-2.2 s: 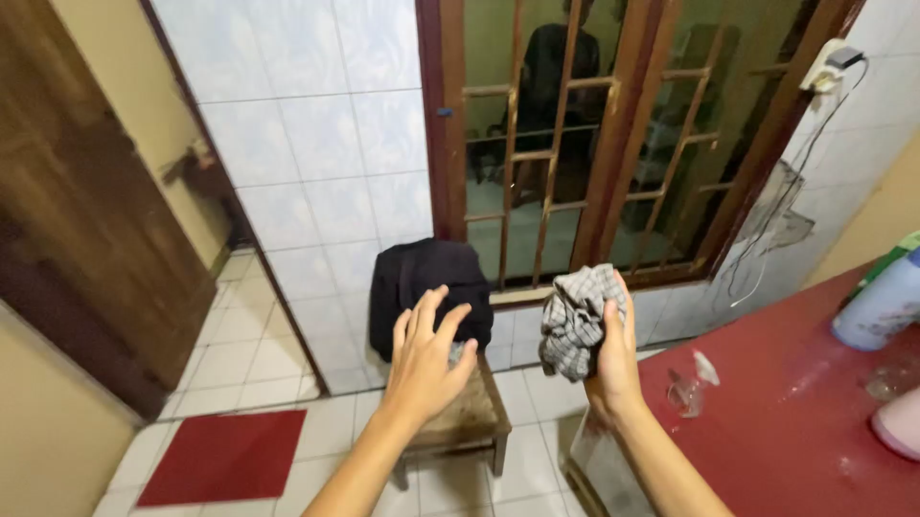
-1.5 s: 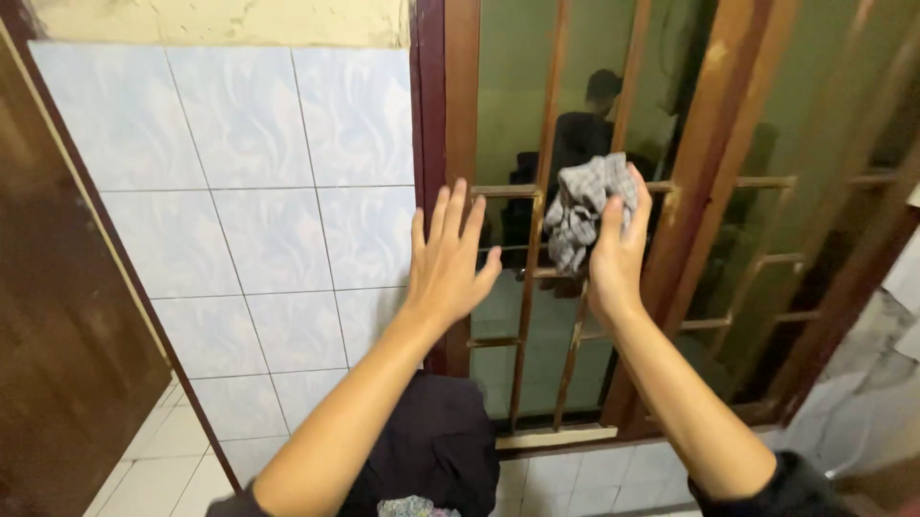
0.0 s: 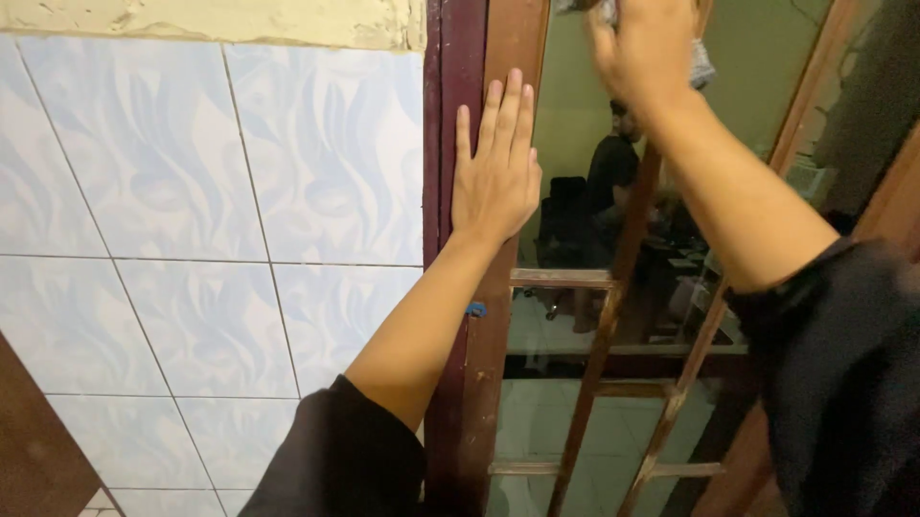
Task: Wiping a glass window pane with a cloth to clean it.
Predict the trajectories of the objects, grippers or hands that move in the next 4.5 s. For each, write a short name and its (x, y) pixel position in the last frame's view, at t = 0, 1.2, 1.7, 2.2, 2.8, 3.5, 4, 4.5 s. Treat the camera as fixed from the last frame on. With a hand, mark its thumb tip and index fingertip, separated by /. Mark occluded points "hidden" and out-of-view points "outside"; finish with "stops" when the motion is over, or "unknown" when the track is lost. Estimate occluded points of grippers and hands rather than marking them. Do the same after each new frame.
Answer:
gray checkered cloth: (654, 32) (596, 123) hidden hidden (538, 271) (698, 305) (691, 342) (712, 326)
left hand: (527, 153)/(519, 84) (552, 256)/(546, 197) (531, 258)/(545, 200) (507, 245)/(502, 187) (480, 295)/(481, 235) (606, 376)/(618, 322) (623, 399)/(640, 358) (576, 447)/(572, 394)
right hand: (581, 44)/(587, 0) (597, 174)/(580, 124) unknown

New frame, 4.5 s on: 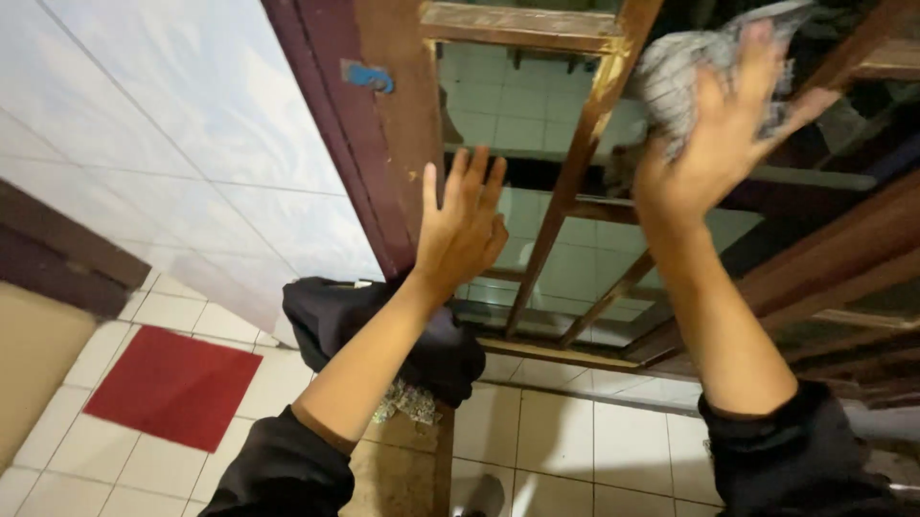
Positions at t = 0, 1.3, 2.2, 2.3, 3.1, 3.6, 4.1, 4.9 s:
gray checkered cloth: (707, 83) (502, 163) (668, 159) (660, 166) (664, 121) (659, 159) (693, 129) (768, 153)
left hand: (498, 223)/(498, 167) (452, 207)/(454, 160) (534, 232)/(552, 194) (566, 217)/(590, 164) (575, 198)/(581, 185) (598, 130)/(630, 76) (622, 144)/(662, 63) (680, 186)/(717, 139)
right hand: (670, 133)/(674, 92) (473, 192)/(478, 151) (629, 185)/(645, 146) (628, 179)/(660, 139) (658, 138)/(641, 122) (644, 168)/(638, 157) (705, 147)/(730, 122) (764, 167)/(800, 123)

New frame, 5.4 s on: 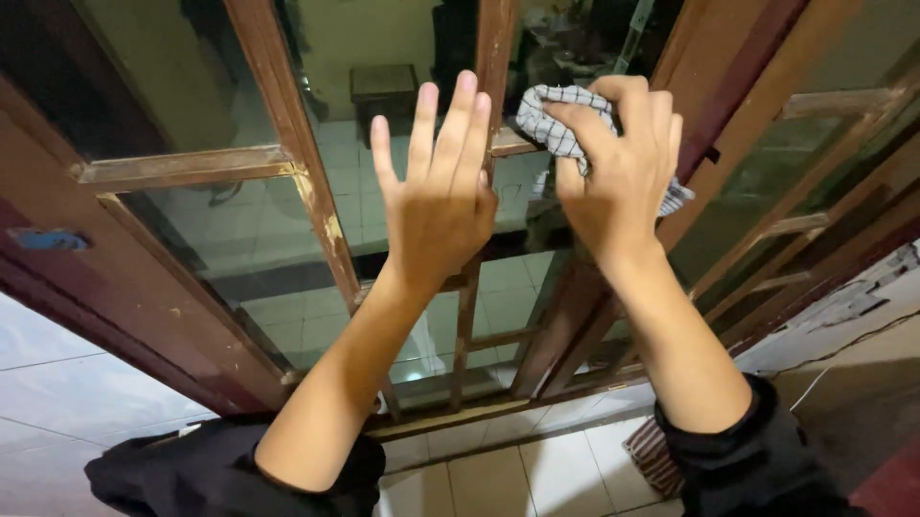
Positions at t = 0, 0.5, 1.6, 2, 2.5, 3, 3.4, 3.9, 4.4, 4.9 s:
gray checkered cloth: (582, 138) (572, 151) (493, 246) (414, 300) (371, 332) (200, 278) (364, 249) (411, 262) (432, 221) (473, 255)
left hand: (481, 175)/(481, 101) (477, 185)/(494, 123) (388, 334)/(387, 292) (336, 357)/(317, 316) (289, 380)/(279, 352) (210, 324)/(185, 281) (339, 327)/(340, 291) (410, 307)/(395, 265) (401, 267)/(392, 217) (436, 284)/(440, 236)
right hand: (559, 150)/(548, 109) (549, 153)/(546, 112) (490, 250)/(491, 211) (407, 305)/(401, 273) (386, 346)/(362, 311) (232, 301)/(192, 268) (355, 279)/(340, 259) (411, 281)/(399, 255) (441, 241)/(433, 211) (481, 256)/(477, 243)

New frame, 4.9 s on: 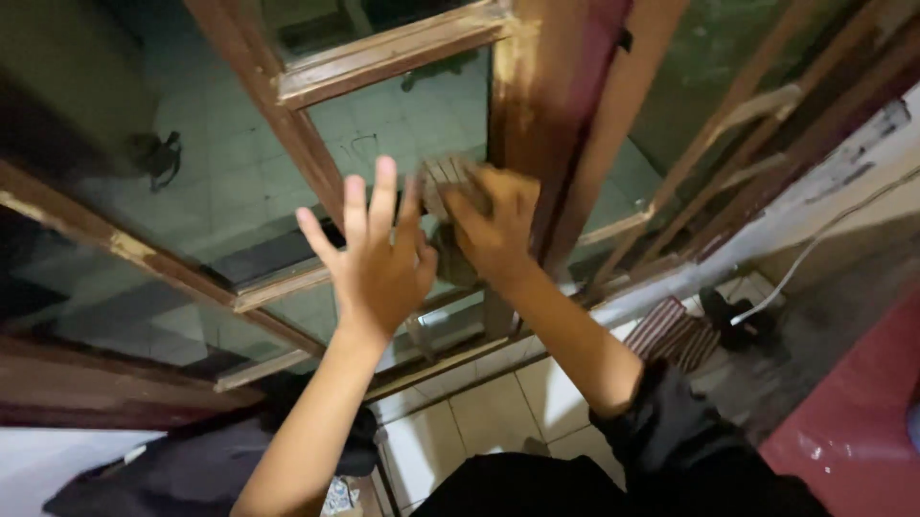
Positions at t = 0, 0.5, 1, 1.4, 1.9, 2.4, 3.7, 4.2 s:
gray checkered cloth: (451, 198) (472, 280) (475, 298) (405, 247) (395, 253) (456, 238) (488, 173) (479, 209)
left hand: (417, 236)/(412, 182) (447, 324)/(439, 290) (418, 324)/(407, 291) (350, 307)/(315, 266) (322, 326)/(293, 286) (396, 266)/(394, 220) (469, 245)/(457, 181) (392, 266)/(383, 222)
right hand: (461, 197)/(454, 185) (480, 284)/(467, 267) (485, 296)/(475, 276) (407, 269)/(398, 241) (391, 265)/(379, 236) (484, 238)/(476, 211) (462, 244)/(491, 182) (476, 235)/(481, 204)

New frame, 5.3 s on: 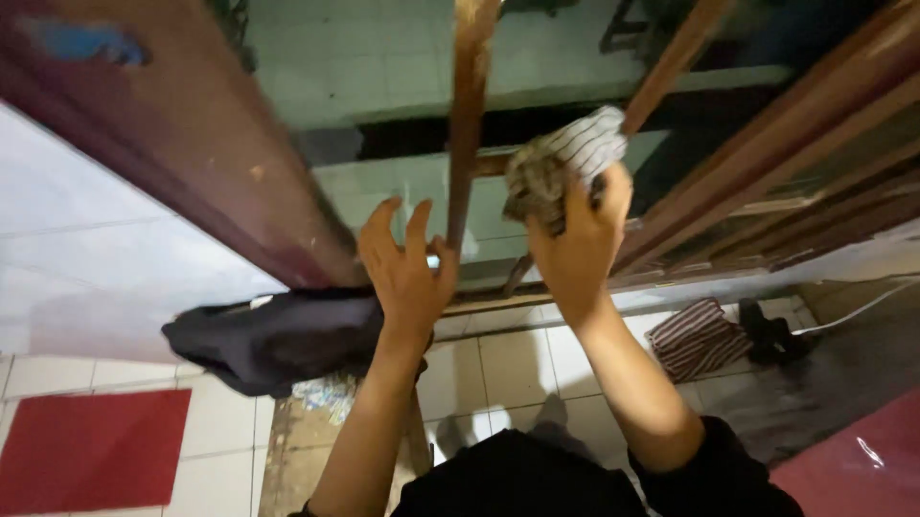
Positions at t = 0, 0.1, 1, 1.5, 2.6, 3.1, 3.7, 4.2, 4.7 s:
gray checkered cloth: (563, 167) (549, 156) (419, 240) (379, 247) (579, 225) (626, 227) (637, 214) (641, 212) (733, 193)
left hand: (441, 241)/(433, 203) (424, 252)/(415, 218) (417, 282)/(412, 257) (376, 292)/(364, 269) (576, 244)/(570, 221) (569, 271)/(562, 237) (592, 245)/(594, 208) (606, 250)/(606, 217) (687, 237)/(703, 195)
right hand: (538, 206)/(564, 160) (520, 202)/(545, 158) (426, 270)/(430, 245) (398, 276)/(396, 255) (576, 238)/(596, 209) (627, 240)/(645, 211) (639, 222)/(656, 201) (644, 218)/(662, 199) (733, 204)/(768, 186)

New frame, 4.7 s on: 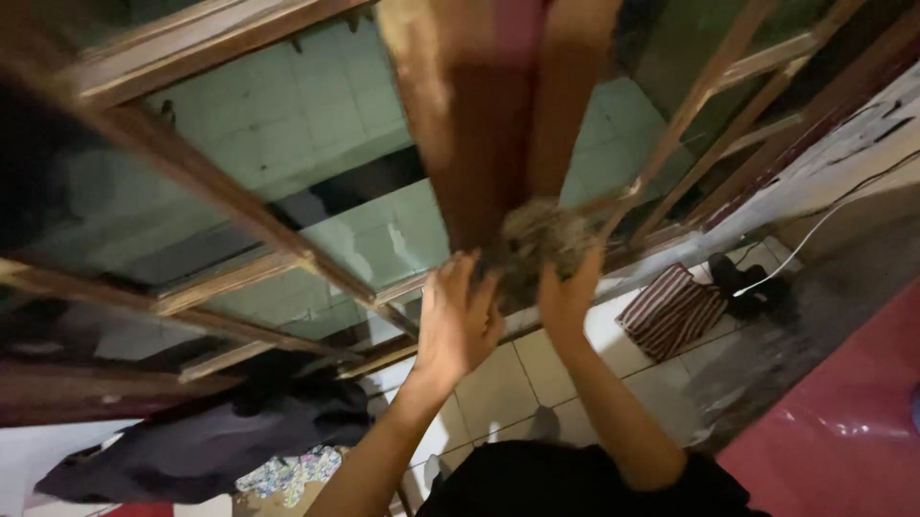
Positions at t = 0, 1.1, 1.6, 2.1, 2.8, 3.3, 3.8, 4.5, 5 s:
gray checkered cloth: (543, 241) (534, 149) (520, 242) (541, 257) (594, 139) (572, 210) (527, 243) (544, 237) (504, 242)
left hand: (489, 307)/(486, 266) (461, 142)/(454, 64) (478, 277)/(474, 237) (509, 289)/(504, 255) (512, 237)/(518, 192) (502, 208)/(518, 156) (495, 277)/(500, 234) (489, 289)/(475, 246) (486, 284)/(473, 240)
right hand: (545, 252)/(574, 227) (489, 164)/(490, 122) (527, 257)/(511, 230) (543, 261)/(562, 235) (585, 145)/(607, 131) (576, 202)/(591, 182) (521, 239)/(529, 231) (539, 242)/(551, 232) (503, 247)/(517, 226)

